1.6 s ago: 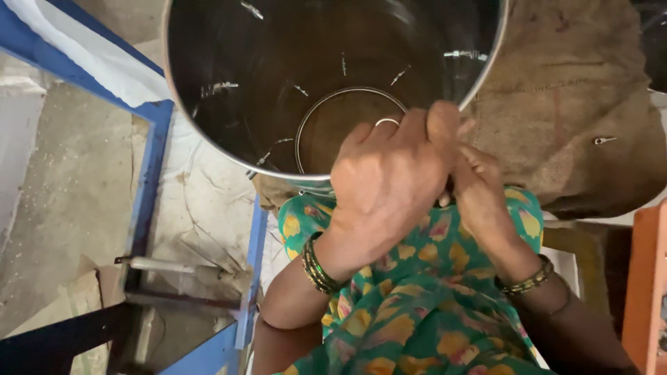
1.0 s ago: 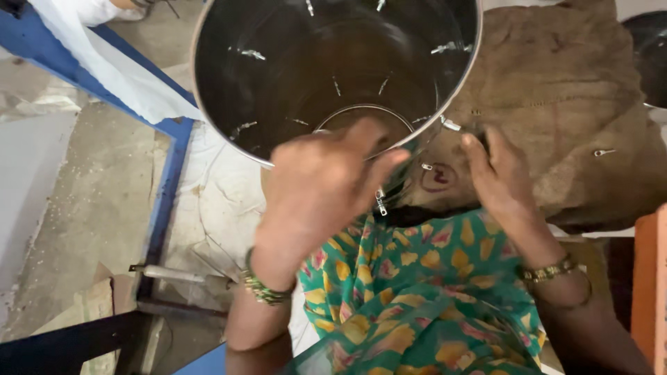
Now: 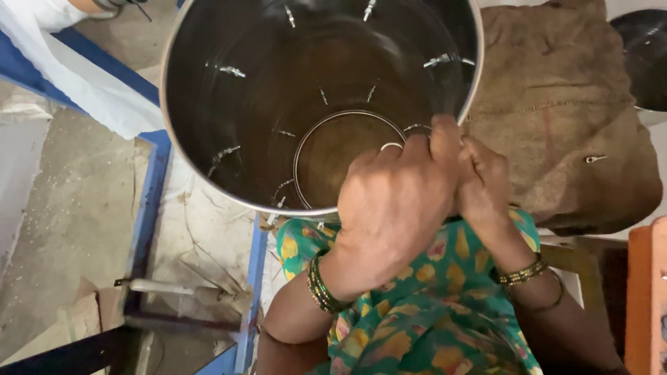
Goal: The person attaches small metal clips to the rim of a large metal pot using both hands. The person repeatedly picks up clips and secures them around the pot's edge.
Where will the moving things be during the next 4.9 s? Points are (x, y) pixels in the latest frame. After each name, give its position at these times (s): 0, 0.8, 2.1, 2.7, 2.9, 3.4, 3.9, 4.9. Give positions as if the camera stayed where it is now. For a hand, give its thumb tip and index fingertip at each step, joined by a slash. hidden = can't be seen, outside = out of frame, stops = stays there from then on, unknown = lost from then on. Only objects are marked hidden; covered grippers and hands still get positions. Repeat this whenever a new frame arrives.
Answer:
large steel pot with clips: (325, 92) (329, 92) (327, 108) (337, 111) (333, 112) (339, 108) (344, 97) (330, 97)
left hand: (439, 159)/(434, 126) (481, 133)/(450, 104) (485, 152)/(447, 102) (445, 201)/(394, 200) (445, 205)/(387, 211) (443, 183)/(400, 189) (485, 143)/(444, 150) (472, 144)/(426, 137)
right hand: (455, 145)/(450, 158) (436, 162)/(449, 125) (462, 151)/(451, 145) (435, 223)/(445, 224) (437, 226)/(442, 230) (422, 209)/(423, 189) (420, 210)/(432, 211) (423, 187)/(436, 177)

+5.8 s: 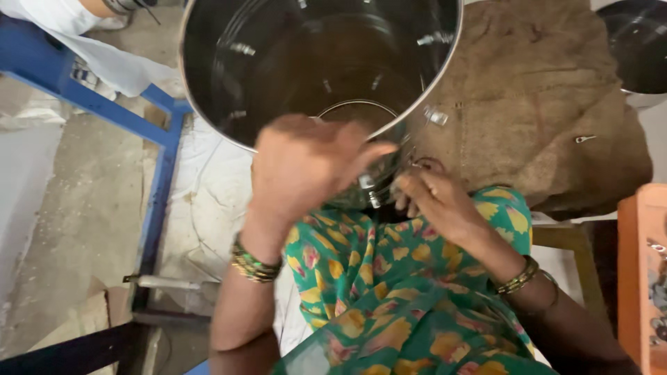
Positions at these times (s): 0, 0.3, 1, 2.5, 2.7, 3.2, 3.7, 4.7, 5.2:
large steel pot with clips: (328, 75) (328, 68) (325, 58) (328, 62) (331, 62) (328, 64) (344, 65) (335, 61) (337, 60)
left hand: (392, 149)/(351, 144) (407, 150)/(367, 131) (444, 107)/(405, 119) (451, 104)/(430, 76) (415, 144)/(388, 128) (459, 127)/(420, 106) (462, 66)/(454, 39) (442, 146)/(401, 123) (482, 120)/(438, 87)
right hand: (406, 175)/(398, 187) (428, 146)/(426, 153) (438, 138)/(429, 163) (443, 137)/(429, 157) (412, 173)/(400, 191) (448, 133)/(439, 146) (450, 151)/(459, 132) (428, 168)/(427, 163) (418, 187)/(428, 183)

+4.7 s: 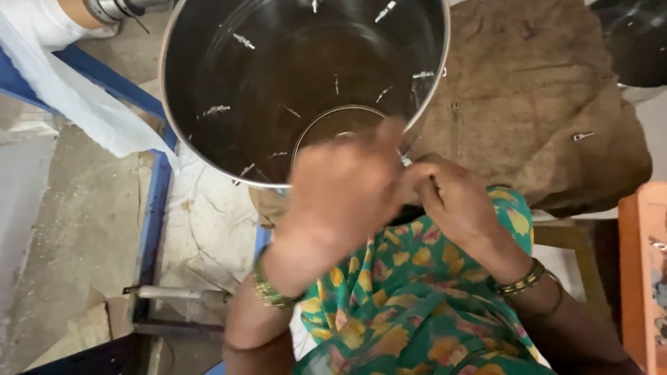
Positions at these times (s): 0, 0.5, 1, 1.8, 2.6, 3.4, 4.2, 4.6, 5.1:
large steel pot with clips: (313, 83) (318, 78) (314, 81) (303, 69) (340, 61) (355, 56) (348, 54) (345, 55) (354, 50)
left hand: (427, 166)/(384, 144) (468, 135)/(422, 103) (435, 123)/(429, 83) (450, 113)/(411, 76) (436, 92)/(412, 62) (397, 147)/(383, 136) (455, 119)/(435, 86) (457, 122)/(437, 87) (461, 111)/(440, 88)
right hand: (418, 180)/(418, 175) (410, 197)/(420, 193) (417, 181)/(416, 186) (411, 162)/(410, 152) (412, 138)/(405, 156) (416, 175)/(407, 189) (440, 150)/(445, 158) (440, 145)/(447, 160) (443, 141)/(444, 165)

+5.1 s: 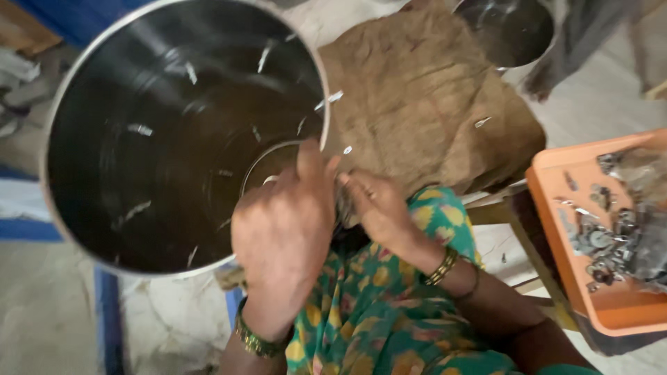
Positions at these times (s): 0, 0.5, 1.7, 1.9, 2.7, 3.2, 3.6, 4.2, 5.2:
large steel pot with clips: (206, 144) (193, 167) (221, 149) (223, 147) (206, 157) (196, 169) (198, 164) (205, 161) (194, 174)
left hand: (331, 165)/(304, 151) (259, 242)/(224, 258) (321, 156)/(275, 138) (325, 154)/(281, 137) (322, 159)/(282, 137) (317, 161)/(288, 135) (324, 182)/(289, 157) (310, 159)/(302, 147) (313, 177)/(278, 192)
right hand: (345, 178)/(355, 198) (323, 233)/(328, 241) (323, 188)/(335, 192) (328, 183)/(340, 196) (329, 183)/(335, 183) (340, 177)/(335, 194) (332, 189)/(328, 215) (355, 197)/(357, 223) (328, 211)/(325, 226)

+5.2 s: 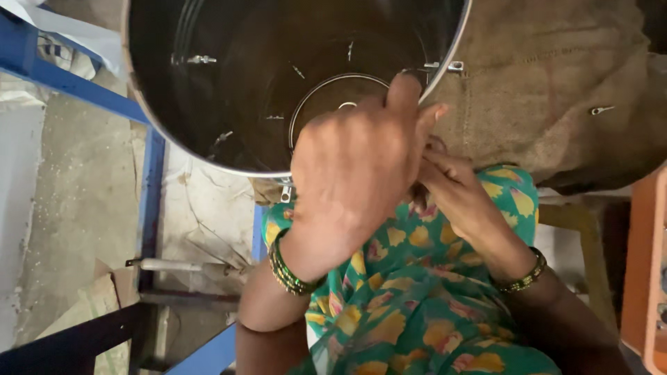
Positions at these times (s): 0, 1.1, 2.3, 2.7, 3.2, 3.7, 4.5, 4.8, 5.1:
large steel pot with clips: (307, 68) (336, 66) (326, 62) (329, 65) (376, 55) (376, 53) (325, 61) (306, 64) (301, 44)
left hand: (442, 112)/(394, 118) (454, 104)/(413, 120) (328, 141)/(279, 163) (470, 107)/(429, 81) (483, 100)/(443, 63) (480, 98)/(439, 67) (360, 154)/(308, 158) (327, 111)/(292, 142) (474, 62)/(422, 26)
right hand: (414, 163)/(403, 177) (403, 172)/(412, 171) (366, 184)/(365, 181) (427, 144)/(431, 140) (422, 146)/(407, 167) (421, 140)/(405, 147) (372, 197)/(361, 224) (420, 153)/(404, 166) (419, 129)/(411, 146)

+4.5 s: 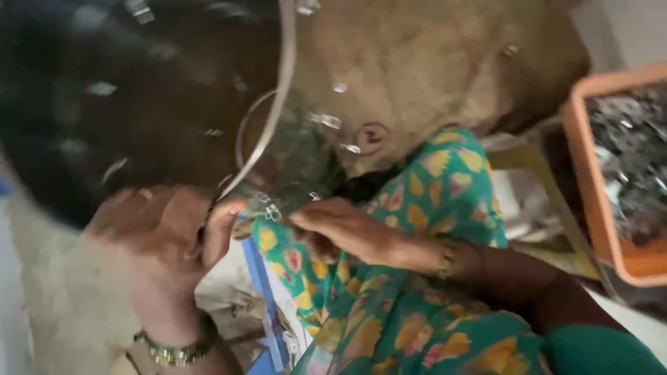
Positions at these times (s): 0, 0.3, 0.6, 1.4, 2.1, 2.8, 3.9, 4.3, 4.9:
large steel pot with clips: (177, 104) (161, 113) (158, 91) (166, 81) (195, 57) (158, 97) (143, 109) (136, 93) (148, 59)
left hand: (251, 184)/(203, 204) (202, 153)/(183, 192) (338, 56)/(270, 37) (299, 62)/(278, 27) (377, 36)/(297, 5) (267, 141)/(221, 147) (288, 129)/(245, 157) (214, 167)/(168, 179) (361, 70)/(292, 61)
right hand: (306, 210)/(306, 238) (336, 153)/(329, 169) (333, 128)/(334, 145) (350, 132)/(352, 155) (344, 173)/(335, 148) (324, 154)/(323, 168) (330, 167)/(323, 187) (355, 139)/(352, 146) (345, 178)/(351, 168)

